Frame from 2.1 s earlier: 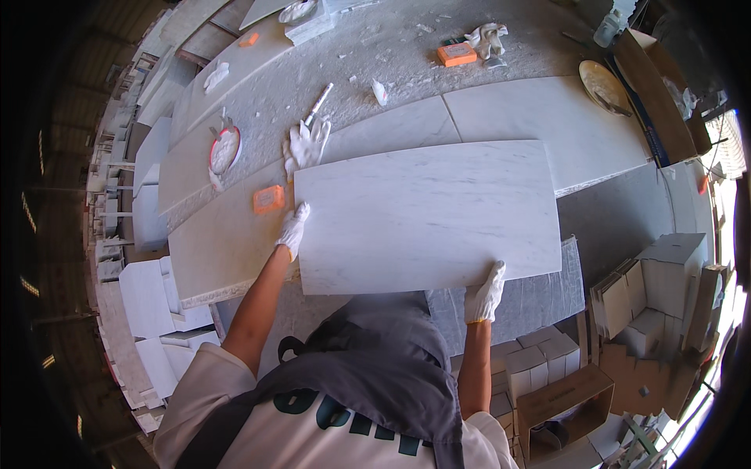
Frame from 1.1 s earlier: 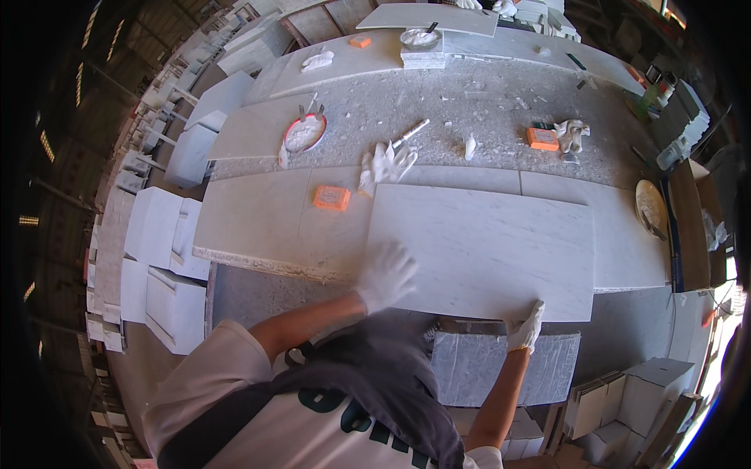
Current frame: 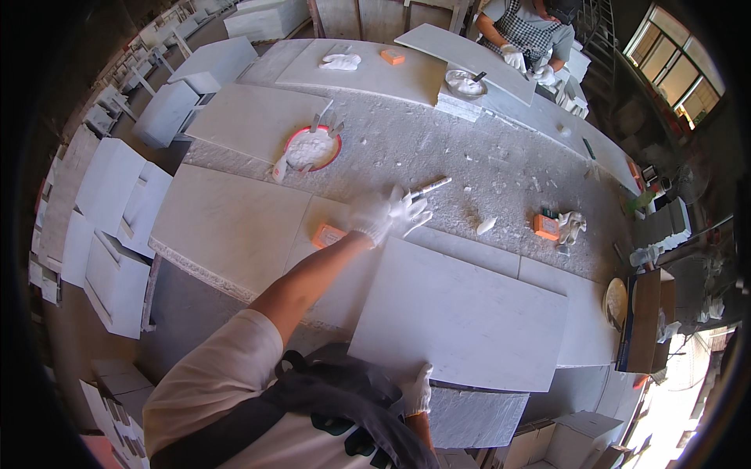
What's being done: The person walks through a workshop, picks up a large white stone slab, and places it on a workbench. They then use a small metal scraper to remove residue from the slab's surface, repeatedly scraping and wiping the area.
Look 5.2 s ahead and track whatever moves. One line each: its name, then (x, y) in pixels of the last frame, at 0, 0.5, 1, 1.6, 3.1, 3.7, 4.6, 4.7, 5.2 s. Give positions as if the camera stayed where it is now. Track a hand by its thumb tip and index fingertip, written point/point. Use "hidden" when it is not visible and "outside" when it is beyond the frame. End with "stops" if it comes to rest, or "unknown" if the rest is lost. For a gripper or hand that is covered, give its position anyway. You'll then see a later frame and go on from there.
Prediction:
large white marble slab: (460, 319) (467, 314) (467, 316) (472, 314) (481, 320) stops
spare white glove with yellow cuff: (405, 215) (409, 208) (415, 180) (429, 312) (391, 263) (395, 268) (408, 276) stops
left hand: (399, 208)/(396, 206) (431, 212)/(411, 196) (400, 180)/(398, 175) (428, 320)/(426, 303) (375, 283)/(363, 274) (381, 287)/(370, 287) (398, 294)/(388, 293) stops
right hand: (409, 364)/(408, 361) (432, 364)/(413, 360) (431, 361)/(413, 356) (414, 349)/(399, 352) (524, 347)/(536, 334) (537, 343)/(544, 329) (545, 337)/(547, 325) stops

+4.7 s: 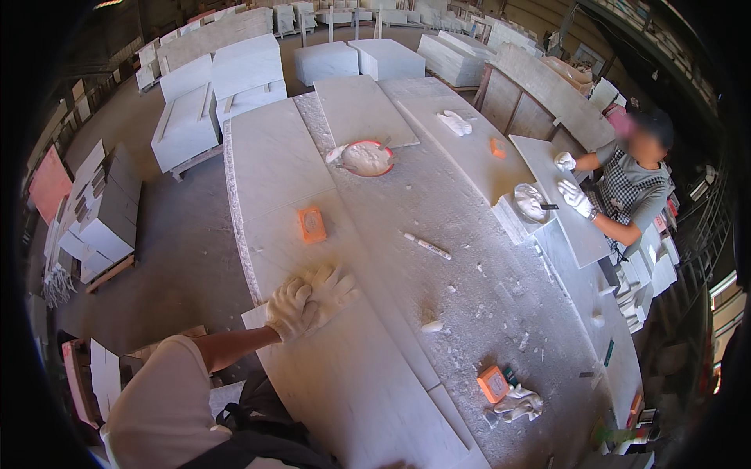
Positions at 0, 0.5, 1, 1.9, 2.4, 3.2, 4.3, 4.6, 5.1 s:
spare white glove with yellow cuff: (329, 291) (329, 295) (328, 295) (327, 296) (384, 429) (305, 376) (444, 434) (461, 450) outside
left hand: (315, 304)/(309, 295) (315, 304)/(308, 294) (313, 304)/(308, 295) (330, 309)/(353, 303) (384, 445)/(408, 444) (305, 392)/(318, 382) (430, 442)/(461, 435) (449, 460)/(478, 458) outside
right hand: outside/(403, 463) outside/(406, 465) outside/(403, 467) outside/(411, 464) outside/(412, 466) outside/(409, 467) outside outside outside

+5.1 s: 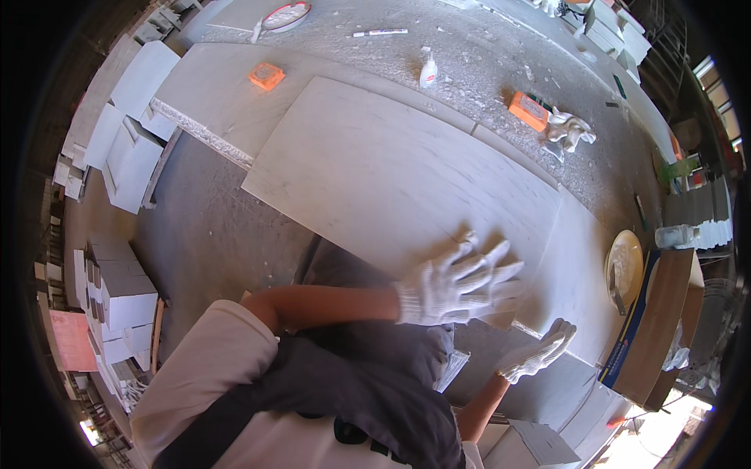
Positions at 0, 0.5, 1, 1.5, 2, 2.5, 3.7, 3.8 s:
large white marble slab: (405, 193) (405, 193) (410, 190) (410, 208) (452, 220) stops
spare white glove with yellow cuff: (490, 272) (249, 122) (242, 118) stops
left hand: (484, 308)/(521, 288) (259, 132)/(262, 116) (300, 135)/(292, 119) (294, 129)/(285, 119) (353, 150)/(336, 129) (449, 232)/(456, 199) (443, 89)/(425, 73) (440, 85)/(424, 76)
right hand: (558, 338)/(570, 328) (535, 310)/(560, 302) (563, 311)/(580, 303) (563, 309)/(571, 301) (561, 286)/(578, 270) (560, 294)/(573, 278) (539, 309)/(549, 298) (538, 309)/(551, 296)

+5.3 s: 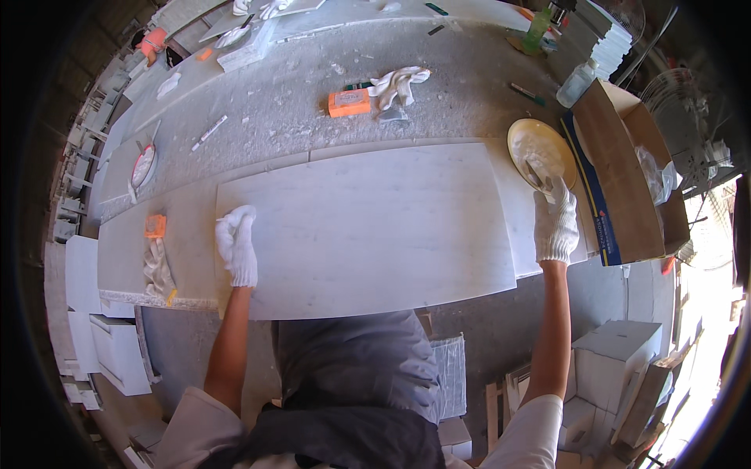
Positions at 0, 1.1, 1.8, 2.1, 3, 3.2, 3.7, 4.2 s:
small white glue bottle: (232, 223) (234, 225) (239, 249) (216, 255) (211, 245) (216, 235) stops
small metal scraper blade: (534, 176) (530, 168) (339, 174) (261, 197) (272, 181) (265, 189) (250, 205) (244, 202)
left hand: (248, 215)/(247, 211) (252, 218)/(250, 214) (261, 252)/(250, 245) (237, 254)/(226, 251) (231, 245)/(225, 242) (232, 236)/(228, 235) stops
right hand: (543, 198)/(557, 185) (543, 175)/(540, 171) (362, 172)/(363, 172) (278, 191)/(280, 189) (284, 199)/(279, 198) (280, 200)/(278, 194) (264, 214)/(257, 197) (259, 212)/(250, 195)

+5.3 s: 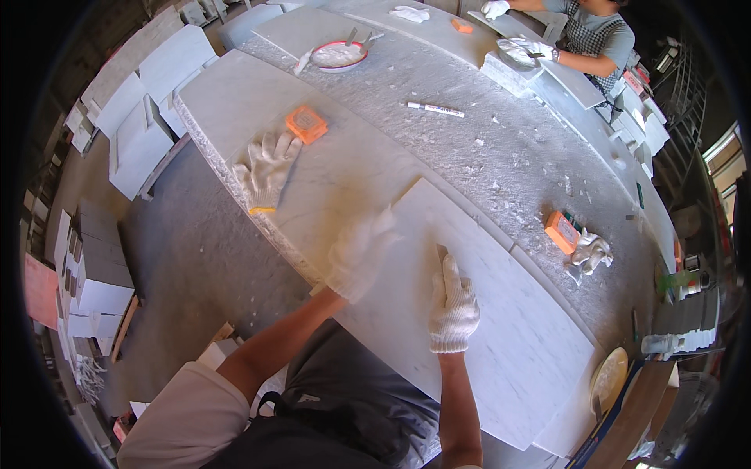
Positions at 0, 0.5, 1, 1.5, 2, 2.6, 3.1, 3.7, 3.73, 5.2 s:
small white glue bottle: (383, 223) (399, 206) (405, 205) (407, 205) (408, 206) (410, 207) (410, 208) (410, 207) (410, 207) (348, 151)
small metal scraper blade: (442, 254) (443, 262) (442, 261) (443, 260) (443, 259) (443, 259) (443, 260) (443, 259) (443, 259) (464, 310)
left hand: (391, 238)/(379, 217) (383, 209)/(396, 190) (396, 205)/(403, 189) (395, 206)/(401, 189) (396, 207)/(400, 189) (394, 209)/(400, 190) (394, 209)/(403, 189) (387, 204)/(403, 189) (387, 205)/(403, 189) (360, 162)/(346, 152)
right hand: (440, 278)/(449, 258) (436, 289)/(449, 268) (432, 287)/(449, 264) (438, 285)/(450, 265) (439, 284)/(450, 264) (432, 285)/(451, 263) (438, 284)/(450, 265) (432, 285)/(449, 263) (432, 285)/(449, 263) (457, 332)/(471, 313)

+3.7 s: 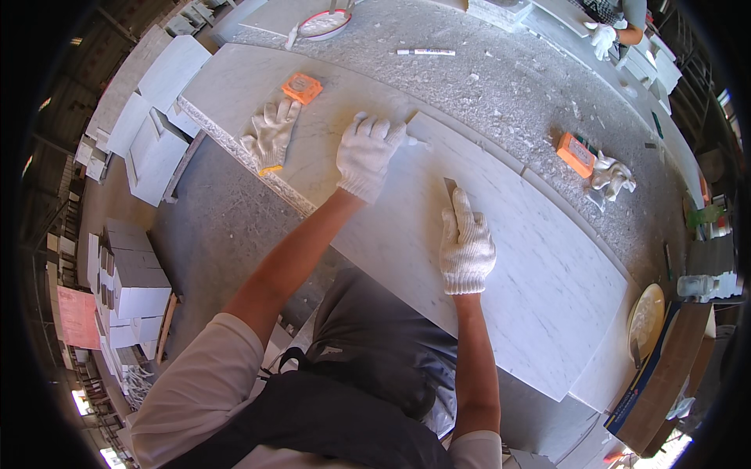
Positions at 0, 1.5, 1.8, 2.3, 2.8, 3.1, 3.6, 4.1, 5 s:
small white glue bottle: (407, 140) (344, 103) stops
small metal scraper blade: (451, 188) (479, 239) (488, 238) (504, 242) (497, 241) (498, 241) (511, 255) (510, 207) (444, 157)
left hand: (388, 144)/(401, 126) (359, 112)/(345, 106) (358, 118)/(342, 107) (403, 172)/(393, 136) (438, 145)/(429, 111) (435, 169)/(436, 138) (445, 220)/(461, 186) (414, 149)/(405, 118) (406, 179)/(393, 151)
right hand: (444, 216)/(457, 191) (475, 264)/(487, 241) (480, 265)/(495, 241) (496, 267)/(519, 245) (496, 267)/(507, 248) (496, 267)/(507, 250) (506, 273)/(513, 256) (501, 233)/(509, 218) (437, 175)/(448, 154)

